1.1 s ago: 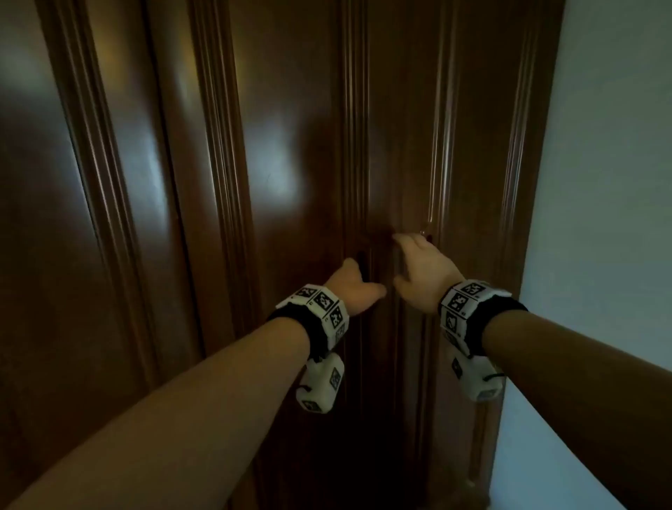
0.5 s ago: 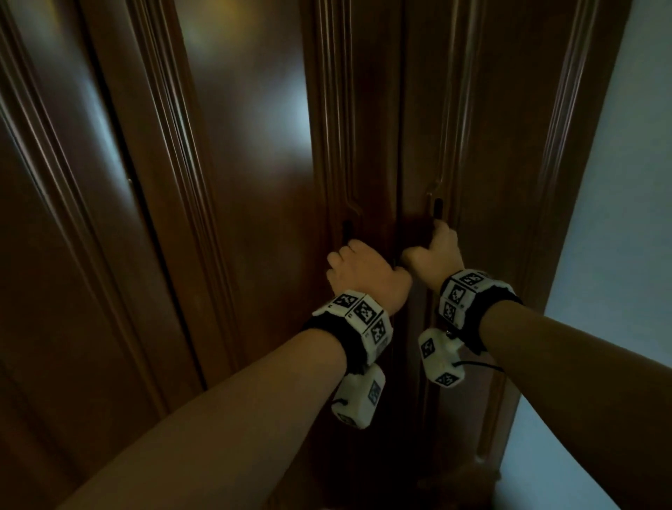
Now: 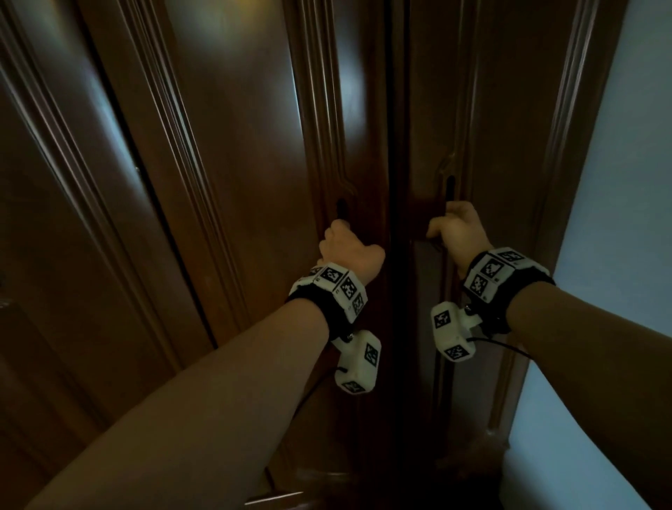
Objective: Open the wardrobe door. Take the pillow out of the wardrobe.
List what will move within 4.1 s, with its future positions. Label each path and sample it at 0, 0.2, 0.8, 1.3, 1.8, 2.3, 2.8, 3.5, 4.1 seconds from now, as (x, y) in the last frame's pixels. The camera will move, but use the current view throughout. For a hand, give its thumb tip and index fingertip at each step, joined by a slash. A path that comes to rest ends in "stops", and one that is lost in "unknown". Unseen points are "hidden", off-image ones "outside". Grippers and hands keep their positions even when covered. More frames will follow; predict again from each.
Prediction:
dark wooden wardrobe door: (278, 200) (277, 202) (240, 233) (192, 273) (70, 224) stops
dark wooden wardrobe door: (488, 195) (503, 193) (563, 219) (601, 232) (620, 200) stops
blue plaid pillow: hidden hidden (385, 180) (385, 180) (385, 180) (385, 180) (385, 180) (370, 157) (395, 176)
left hand: (373, 249)/(347, 227) (377, 257)/(349, 236) (323, 319)/(255, 304) (199, 434)/(152, 469) (323, 480)/(298, 476) (388, 330)/(333, 333) (351, 239)/(318, 238) (359, 215)/(333, 193) (416, 193)/(415, 171)
right hand: (427, 231)/(437, 210) (443, 218)/(461, 209) (537, 260)/(597, 242) outside outside (521, 289)/(538, 273) (406, 225)/(419, 199) (388, 192)/(386, 188) (449, 185)/(445, 170)

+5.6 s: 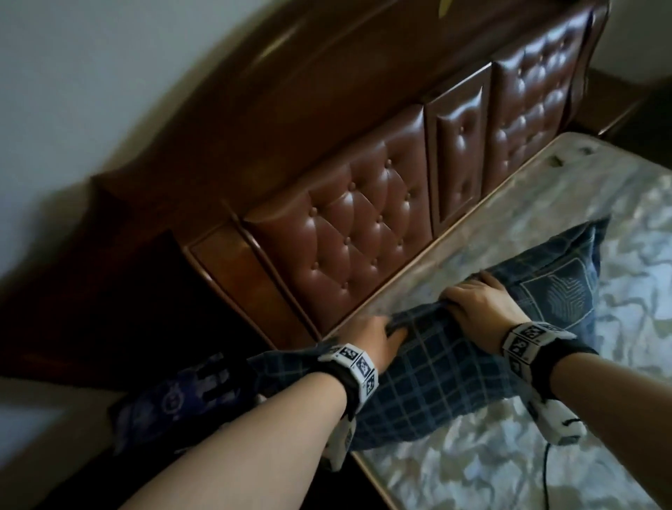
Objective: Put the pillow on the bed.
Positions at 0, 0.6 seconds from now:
blue plaid pillow: (446, 358) (404, 291)
left hand: (408, 331)/(396, 333) (389, 328)/(360, 301)
right hand: (445, 305)/(440, 304) (404, 276)/(411, 258)

